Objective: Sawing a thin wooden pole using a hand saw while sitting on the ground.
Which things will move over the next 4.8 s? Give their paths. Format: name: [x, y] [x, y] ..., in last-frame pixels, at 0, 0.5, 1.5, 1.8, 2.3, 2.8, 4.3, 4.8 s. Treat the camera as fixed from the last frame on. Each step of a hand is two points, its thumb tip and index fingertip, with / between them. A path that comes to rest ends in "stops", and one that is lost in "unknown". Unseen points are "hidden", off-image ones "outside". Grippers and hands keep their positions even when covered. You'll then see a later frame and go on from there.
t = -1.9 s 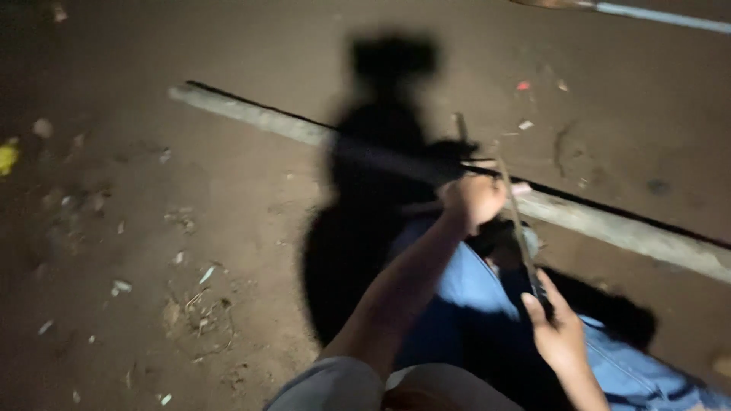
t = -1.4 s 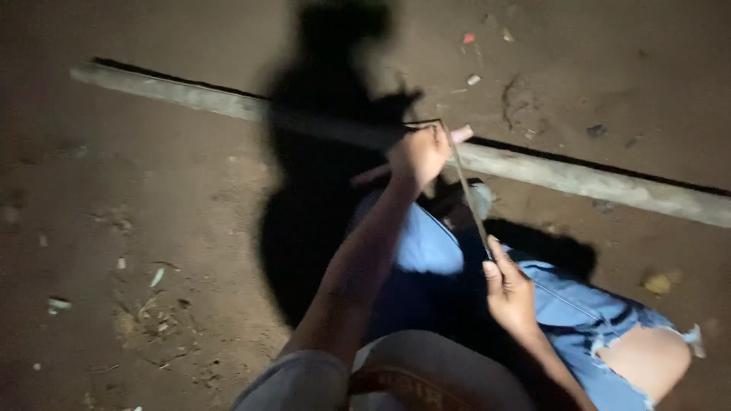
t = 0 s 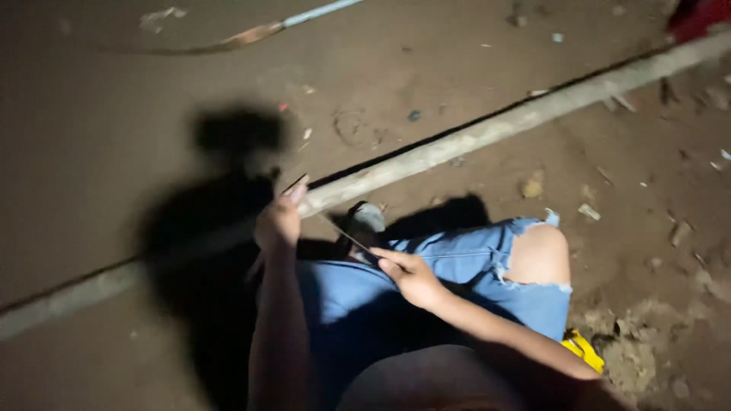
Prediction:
hand saw with black handle: [360, 244] [340, 238] [351, 248] [349, 246] [347, 221] [341, 218] stops
short thin pinkish wooden stick: [276, 231] [286, 245] [281, 241] [277, 245] [297, 237] [290, 233] [285, 235] [283, 236]
left hand: [287, 200]/[295, 206] [309, 207]/[308, 224] [297, 211]/[308, 221] [300, 211]/[307, 220] [301, 206]/[316, 216] [298, 200]/[308, 213] [292, 206]/[304, 214] [287, 209]/[300, 216]
right hand: [381, 263]/[372, 252] [362, 261]/[354, 250] [377, 263]/[367, 256] [384, 268]/[375, 262] [387, 253]/[377, 245] [387, 256]/[378, 246] stops

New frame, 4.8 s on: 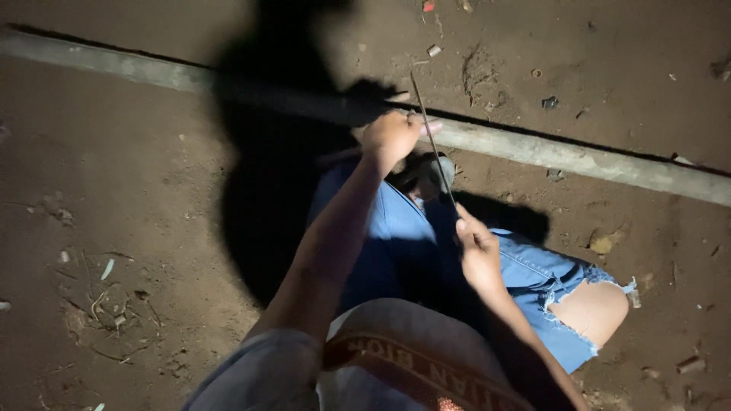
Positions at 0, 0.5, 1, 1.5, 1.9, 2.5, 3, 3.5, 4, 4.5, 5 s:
hand saw with black handle: [440, 163] [440, 158] [440, 162] [446, 155] [440, 149] [435, 163] [430, 159] [437, 158] [427, 154] [425, 149] [439, 173]
left hand: [407, 119]/[406, 134] [412, 118]/[409, 133] [408, 116]/[408, 131] [418, 119]/[415, 132] [412, 116]/[413, 130] [402, 120]/[404, 133] [403, 120]/[394, 137] [402, 115]/[401, 135] [405, 131]/[396, 141] [398, 125]/[394, 136] [409, 155]/[410, 145]
right hand: [458, 224]/[454, 211] [460, 218]/[455, 208] [460, 221]/[455, 210] [463, 213]/[457, 201] [460, 208]/[456, 196] [454, 216]/[451, 203] [451, 219]/[447, 206] [457, 220]/[456, 208] [446, 213]/[445, 200] [445, 207]/[442, 193] [446, 222]/[452, 194]

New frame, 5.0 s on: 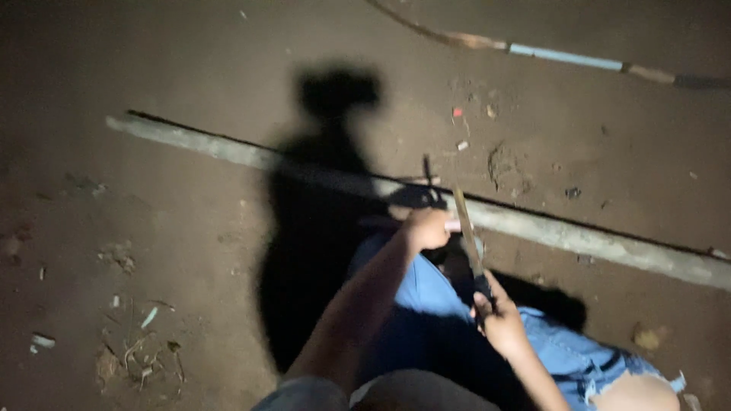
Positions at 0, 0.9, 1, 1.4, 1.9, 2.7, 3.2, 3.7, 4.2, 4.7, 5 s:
hand saw with black handle: [472, 251] [480, 259] [482, 259] [477, 260] [471, 255] [467, 252] [461, 244] [461, 240] [460, 242] [459, 243] [467, 241]
left hand: [443, 233]/[445, 224] [442, 228]/[443, 219] [443, 227]/[444, 219] [443, 226]/[445, 215] [448, 224]/[442, 216] [438, 223]/[430, 223] [442, 235]/[430, 230] [438, 220]/[428, 219] [437, 222]/[427, 221] [436, 223]/[428, 221] [445, 231]/[436, 228]
right hand: [479, 299]/[485, 272] [478, 315]/[492, 283] [477, 316]/[492, 284] [476, 319]/[488, 284] [479, 319]/[484, 283] [482, 312]/[481, 276] [475, 304]/[473, 268] [478, 294]/[485, 266] [474, 301]/[481, 297] [473, 303]/[479, 298] [478, 296]/[484, 292]

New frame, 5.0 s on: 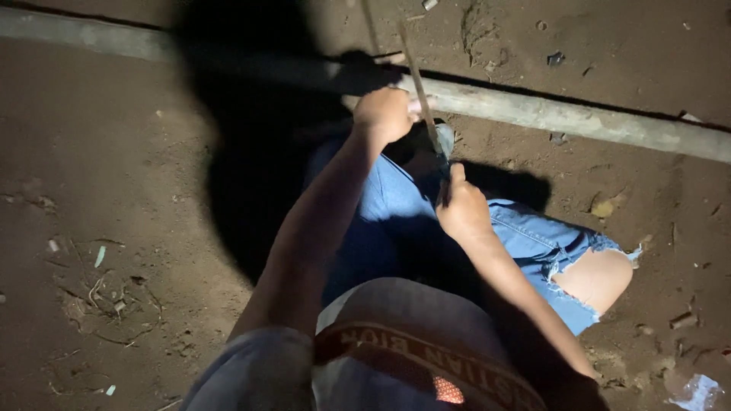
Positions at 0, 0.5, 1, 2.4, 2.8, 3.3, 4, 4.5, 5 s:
hand saw with black handle: [431, 126] [456, 112] [436, 133] [422, 129] [429, 129] [430, 124] [436, 125] [439, 125] [440, 111]
short thin pinkish wooden stick: [372, 120] [368, 115] [365, 116] [368, 105] [377, 101] [366, 110] [371, 109] [380, 111] [384, 114]
left hand: [406, 117]/[395, 115] [406, 110]/[398, 106] [410, 113]/[403, 107] [401, 93]/[409, 77] [408, 100]/[394, 98] [408, 104]/[396, 104] [410, 110]/[399, 109] [414, 109]/[402, 108] [419, 114]/[408, 110]
right hand: [444, 187]/[451, 181] [458, 184]/[456, 177] [452, 188]/[454, 188] [430, 193]/[441, 164] [445, 193]/[450, 168] [443, 181]/[452, 158] [441, 181]/[452, 157] [444, 189]/[454, 163] [451, 185]/[461, 155]

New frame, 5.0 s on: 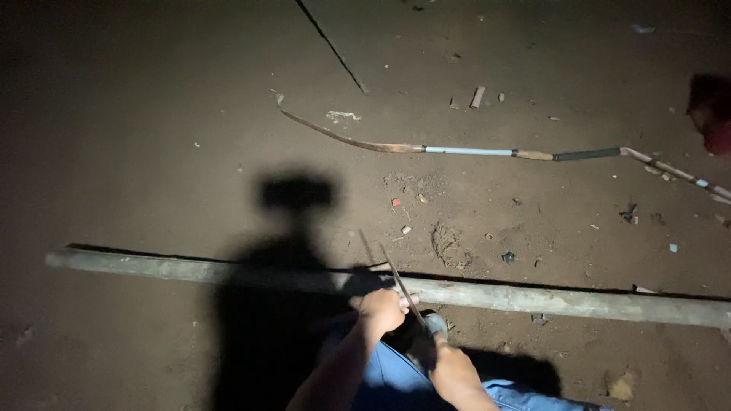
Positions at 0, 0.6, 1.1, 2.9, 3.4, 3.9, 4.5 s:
hand saw with black handle: [413, 306] [406, 311] [413, 314] hidden hidden [404, 306] [386, 331]
short thin pinkish wooden stick: [370, 313] [358, 307] [364, 304] [350, 311] [347, 313] [347, 306] [331, 329]
left hand: [397, 310]/[388, 308] [389, 307]/[380, 306] [394, 303]/[385, 303] [377, 307]/[370, 305] [377, 310]/[368, 309] [374, 307]/[367, 303] [359, 317]/[352, 317]

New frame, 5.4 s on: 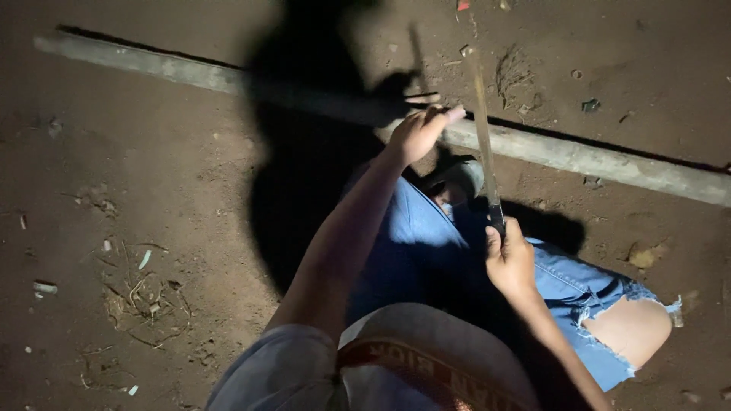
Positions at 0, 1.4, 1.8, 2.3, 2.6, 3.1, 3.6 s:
hand saw with black handle: [487, 160] [477, 167] [476, 170] [483, 177] [486, 172] [484, 173] [469, 183]
short thin pinkish wooden stick: [411, 140] [409, 131] [409, 132] [417, 147] [423, 152] [416, 150] [404, 156]
left hand: [450, 118]/[450, 123] [448, 119]/[444, 112] [448, 119]/[446, 115] [456, 134]/[451, 138] [462, 143]/[452, 152] [455, 134]/[442, 153] [437, 137]/[433, 145]
right hand: [491, 230]/[492, 226] [502, 226]/[491, 224] [502, 226]/[491, 220] [505, 230]/[502, 229] [505, 226]/[504, 225] [504, 224]/[502, 226] [487, 231]/[485, 232]

